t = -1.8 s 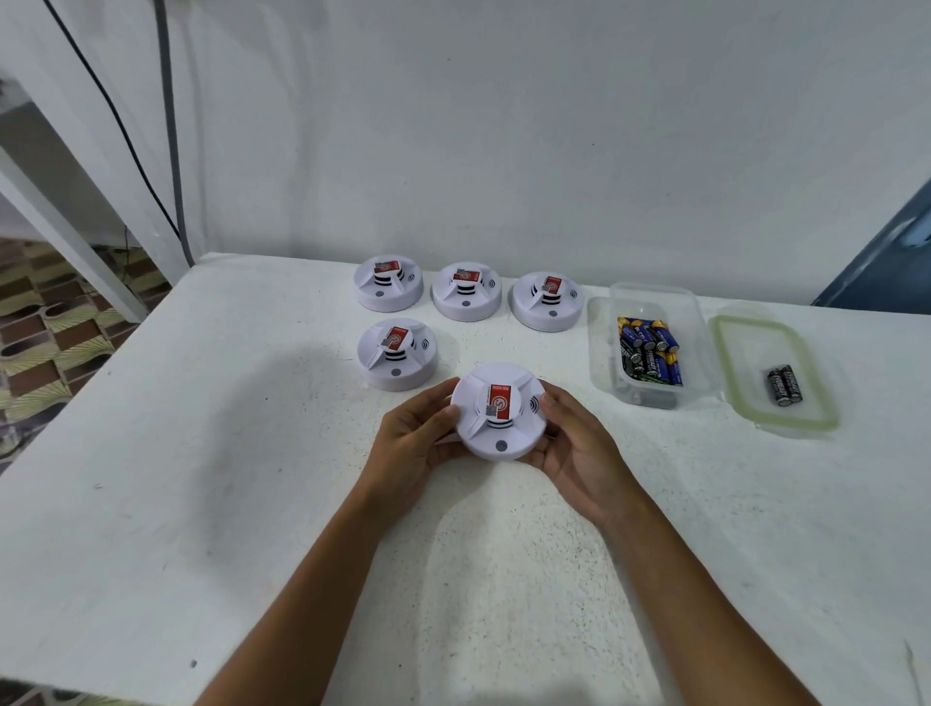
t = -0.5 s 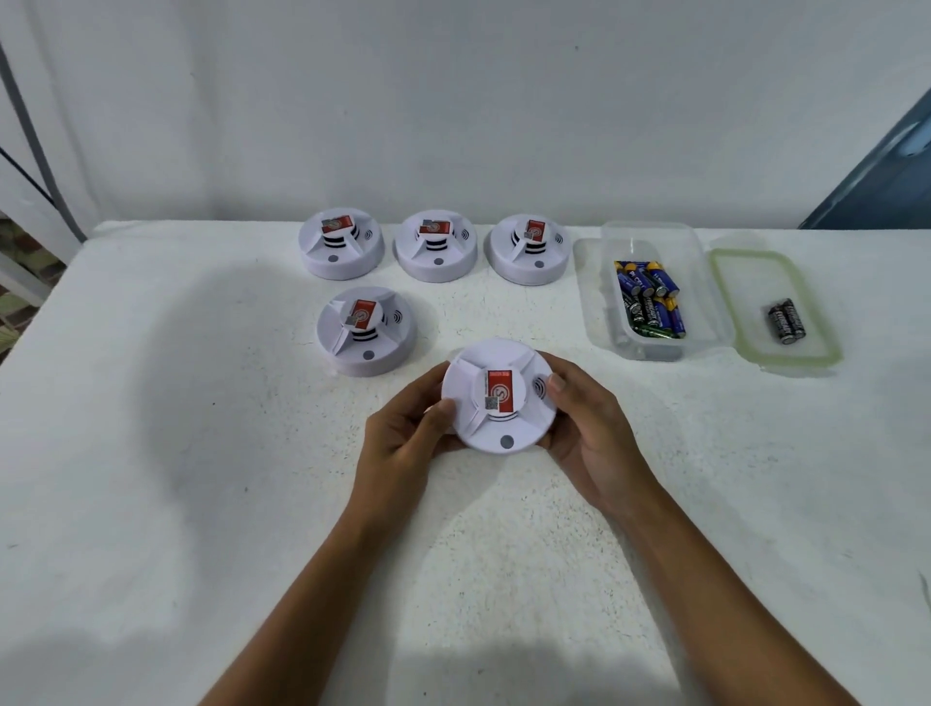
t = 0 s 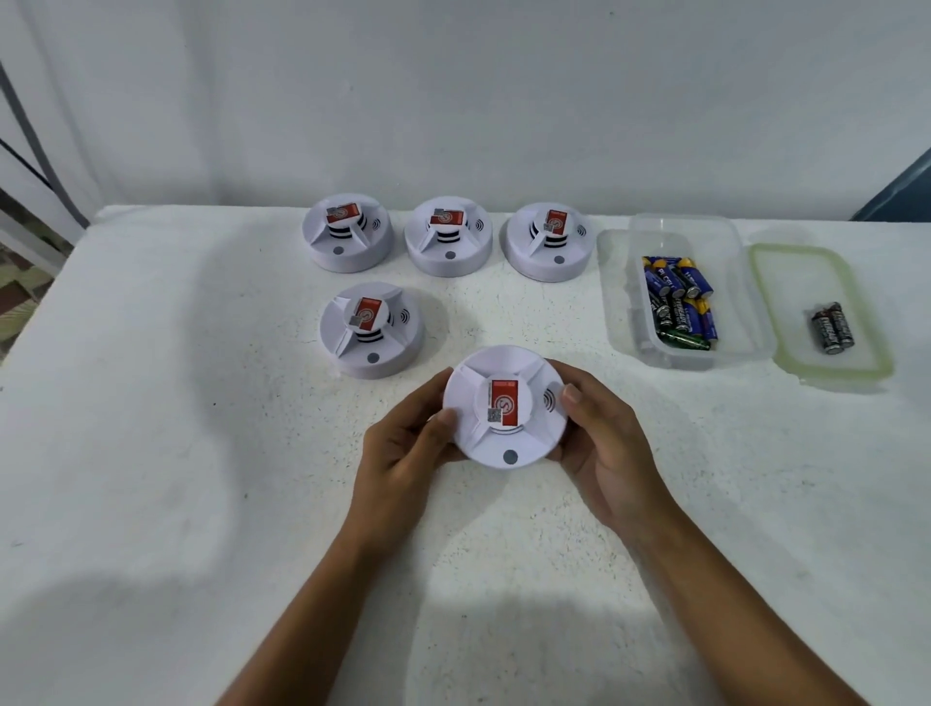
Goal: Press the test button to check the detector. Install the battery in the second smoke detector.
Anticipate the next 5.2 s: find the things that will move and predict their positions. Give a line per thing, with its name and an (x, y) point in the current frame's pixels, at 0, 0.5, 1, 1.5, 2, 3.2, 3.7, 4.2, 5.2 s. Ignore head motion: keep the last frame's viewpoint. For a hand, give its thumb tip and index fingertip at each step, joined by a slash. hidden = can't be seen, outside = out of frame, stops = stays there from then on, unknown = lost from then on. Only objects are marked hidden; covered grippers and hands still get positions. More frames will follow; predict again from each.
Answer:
white round smoke detector: (505, 406) (510, 394) (508, 391) (507, 388) (499, 362) (493, 327) (507, 325) stops
white round smoke detector: (371, 329) (371, 329) (371, 329) (371, 329) (371, 329) (380, 303) (381, 363) (375, 380) (354, 335)
white mounting plate: hidden hidden hidden hidden hidden hidden (399, 357) (396, 376) (417, 434)
left hand: (450, 412)/(463, 369) (459, 402)/(473, 363) (457, 402)/(474, 363) (456, 401)/(474, 363) (457, 362)/(470, 329) (410, 302)/(387, 259) (325, 328)/(405, 313) (317, 343)/(405, 331) (291, 306)/(374, 279)
right hand: (564, 383)/(525, 362) (560, 382)/(532, 356) (561, 382)/(531, 354) (551, 384)/(532, 359) (476, 429)/(527, 306) (487, 345)/(485, 304) (371, 395)/(405, 292) (378, 410)/(394, 332) (454, 379)/(447, 352)

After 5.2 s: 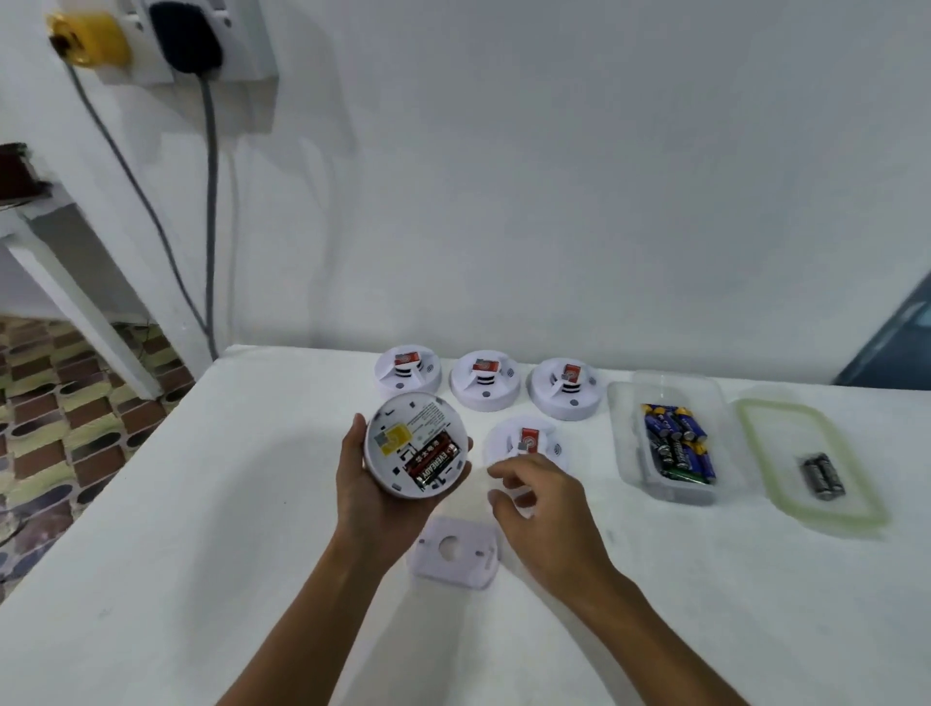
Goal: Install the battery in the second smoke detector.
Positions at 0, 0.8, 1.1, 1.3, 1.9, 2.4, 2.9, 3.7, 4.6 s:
white round smoke detector: (416, 445) (743, 436) (730, 431) (718, 431) (817, 430) (885, 417) (822, 403) (859, 405) (802, 418)
black AA battery: (436, 466) (738, 470) (725, 462) (721, 461) (803, 461) (855, 451) (824, 452) hidden (802, 466)
red AA battery: (426, 454) (758, 451) (744, 444) (736, 444) (838, 445) (916, 430) (853, 414) (881, 417) (902, 450)
left hand: (381, 418)/(432, 406) (683, 383)/(766, 408) (673, 377)/(749, 401) (668, 377)/(731, 397) (754, 380)/(819, 392) (804, 381)/(866, 382) (758, 372)/(790, 365) (783, 366)/(855, 376) (734, 373)/(778, 377)
right hand: (489, 490)/(484, 467) (796, 487)/(800, 465) (780, 479)/(786, 453) (771, 475)/(779, 450) (842, 464)/(848, 451) (880, 435)/(906, 430) (836, 438)/(855, 431) (832, 432)/(831, 397) (870, 422)/(868, 416)

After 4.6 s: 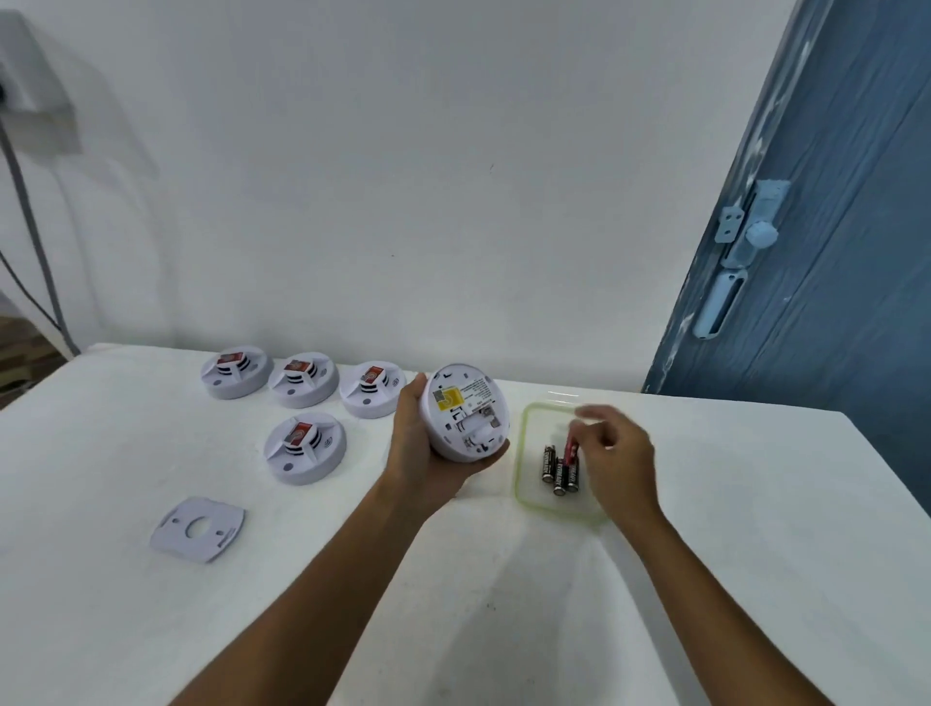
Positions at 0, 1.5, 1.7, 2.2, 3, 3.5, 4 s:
white round smoke detector: (464, 413) (352, 389) (352, 382) stops
red AA battery: (572, 445) hidden hidden hidden (537, 465) stops
blue and yellow AA battery: hidden (435, 389) (434, 382) (405, 376) (372, 394) stops
blue and yellow AA battery: hidden hidden hidden hidden hidden (424, 414) (394, 374)
left hand: (429, 373)/(475, 378) (318, 353)/(367, 357) (317, 349)/(366, 351) (328, 345)/(377, 348) (314, 344)/(371, 341) (321, 348)/(372, 347) (322, 349)/(369, 348)
right hand: (577, 422)/(574, 416) (452, 393)/(436, 386) (440, 398)/(427, 362) (405, 374)/(412, 355) (403, 395)/(390, 357) (426, 410)/(435, 421) (394, 384)/(398, 379)

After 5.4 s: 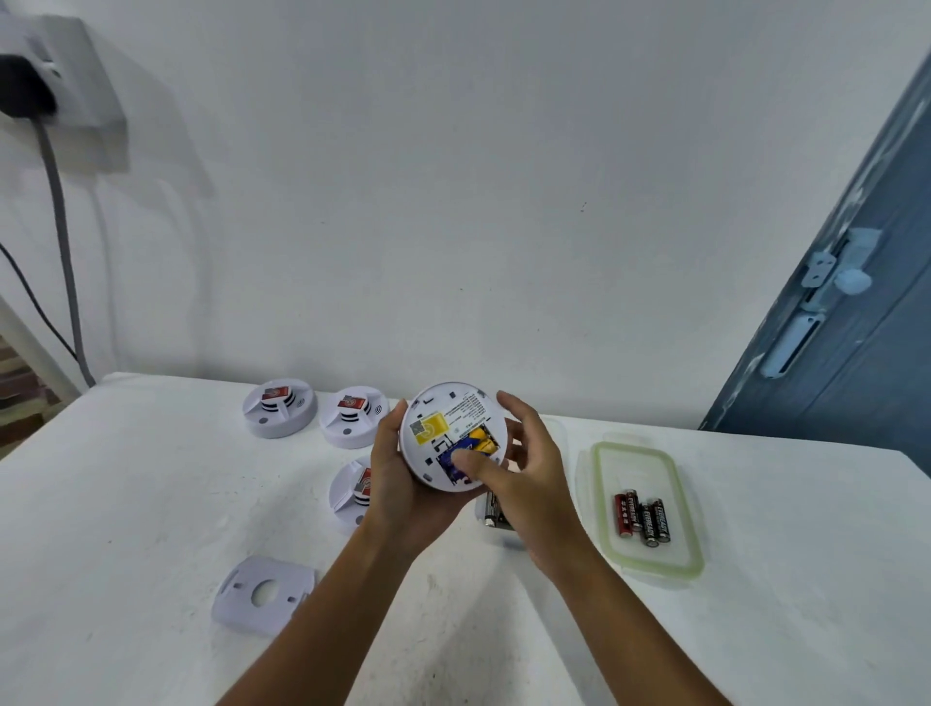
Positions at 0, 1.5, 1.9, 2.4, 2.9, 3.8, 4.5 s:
white round smoke detector: (454, 437) (169, 533) (122, 546) (118, 526) (153, 510) (183, 509) (237, 563)
white mounting plate: (263, 594) (242, 602) (230, 584) (117, 522) (147, 509) hidden hidden
blue and yellow AA battery: (477, 457) (195, 550) (151, 559) hidden hidden hidden hidden
blue and yellow AA battery: (464, 444) (183, 539) (139, 548) hidden hidden hidden hidden
left hand: (412, 404)/(473, 401) (107, 515)/(191, 487) (60, 529)/(143, 502) (84, 493)/(145, 482) (105, 477)/(184, 460) (139, 449)/(215, 447) (174, 562)/(198, 540)
right hand: (458, 453)/(487, 397) (235, 605)/(243, 563) (215, 613)/(226, 544) (99, 541)/(118, 477) (127, 530)/(143, 468) (220, 470)/(198, 489) (218, 628)/(247, 542)

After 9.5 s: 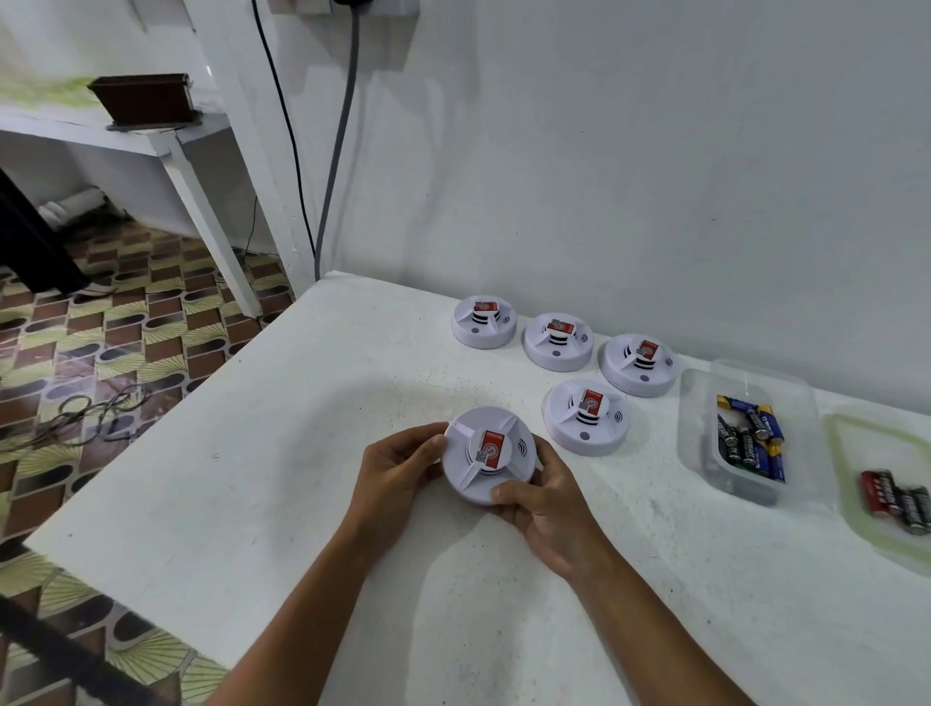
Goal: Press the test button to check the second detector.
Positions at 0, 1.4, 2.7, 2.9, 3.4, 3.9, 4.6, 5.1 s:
left hand: (444, 441)/(455, 428) (445, 445)/(459, 426) (447, 445)/(458, 428) (444, 445)/(456, 429) (447, 443)/(458, 427) (446, 445)/(457, 427) (446, 444)/(458, 429) (465, 431)/(469, 398)
right hand: (485, 497)/(494, 437) (488, 498)/(494, 439) (489, 500)/(495, 439) (489, 498)/(496, 438) (490, 499)/(496, 440) (489, 499)/(496, 439) (539, 430)/(489, 427) (562, 422)/(505, 419)

